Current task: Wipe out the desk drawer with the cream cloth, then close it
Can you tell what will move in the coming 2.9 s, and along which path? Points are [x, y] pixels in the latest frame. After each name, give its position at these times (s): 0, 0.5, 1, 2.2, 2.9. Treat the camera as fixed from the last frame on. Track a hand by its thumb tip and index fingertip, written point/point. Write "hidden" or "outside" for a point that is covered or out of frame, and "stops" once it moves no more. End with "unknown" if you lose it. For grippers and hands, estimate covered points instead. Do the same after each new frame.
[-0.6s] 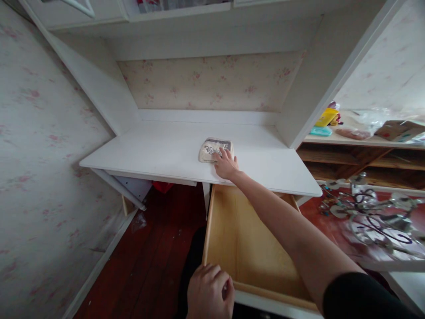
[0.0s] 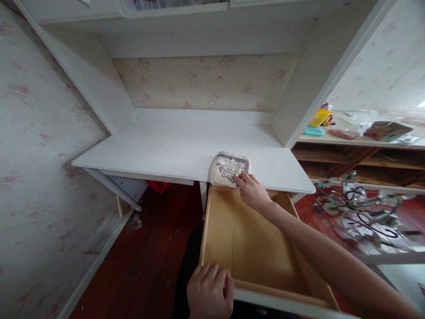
cream patterned cloth: [229, 170] [230, 217] [229, 214] [269, 217] [275, 254]
right hand: [245, 187]/[234, 179] [238, 241]/[231, 226] [226, 236]/[218, 202] [271, 237]/[256, 203] [280, 284]/[256, 239]

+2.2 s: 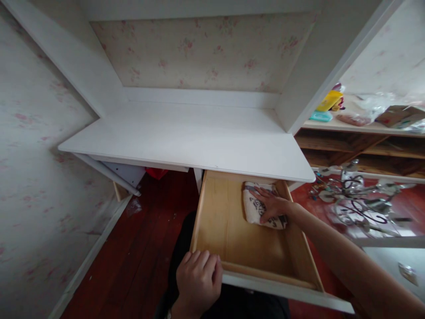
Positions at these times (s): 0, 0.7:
cream patterned cloth: [264, 205] [266, 240]
right hand: [264, 224]/[252, 191] [269, 267]/[249, 225]

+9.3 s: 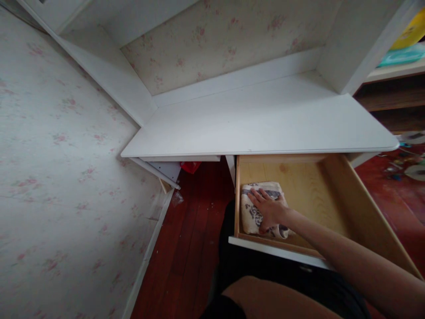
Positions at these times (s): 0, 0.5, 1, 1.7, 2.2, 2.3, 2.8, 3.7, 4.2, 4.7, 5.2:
cream patterned cloth: [265, 210] [267, 215] [260, 199] [284, 181] [318, 206] [324, 223] [273, 214] [273, 181] [319, 207] [278, 214] [259, 191]
right hand: [262, 232]/[247, 195] [264, 240]/[248, 200] [258, 220]/[243, 185] [284, 198]/[269, 168] [325, 233]/[298, 189] [331, 247]/[302, 200] [275, 241]/[258, 199] [273, 199]/[263, 168] [323, 233]/[303, 190] [279, 239]/[262, 200] [256, 208]/[245, 179]

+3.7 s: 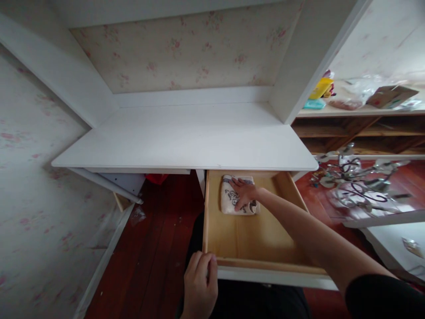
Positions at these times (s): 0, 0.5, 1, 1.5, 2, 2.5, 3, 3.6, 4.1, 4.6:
cream patterned cloth: [238, 195] [274, 218] [243, 228] [227, 205] [245, 195] [258, 195] [243, 194] [228, 182] [275, 187] [256, 201]
right hand: [239, 213]/[230, 182] [277, 241]/[261, 202] [244, 255]/[229, 214] [223, 224]/[214, 193] [248, 213]/[235, 182] [257, 220]/[249, 193] [245, 205]/[234, 207] [232, 186]/[230, 187] [274, 192]/[271, 190] unknown

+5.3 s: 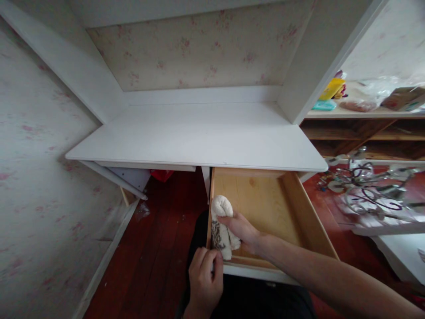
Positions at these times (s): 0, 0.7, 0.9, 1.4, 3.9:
cream patterned cloth: [224, 226] [223, 188] [221, 188] [230, 184] hidden
right hand: [217, 219]/[215, 219] [227, 195]/[220, 183] [228, 197]/[217, 194] [232, 189]/[228, 187] unknown

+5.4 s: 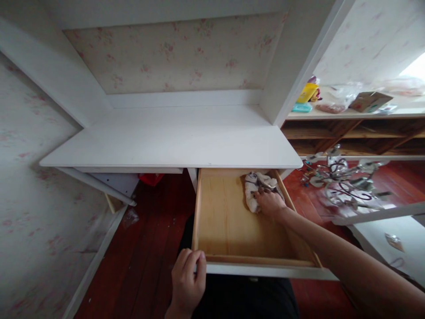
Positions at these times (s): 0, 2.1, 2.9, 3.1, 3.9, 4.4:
cream patterned cloth: [261, 190] hidden [257, 183] [260, 188] [194, 212] [195, 185]

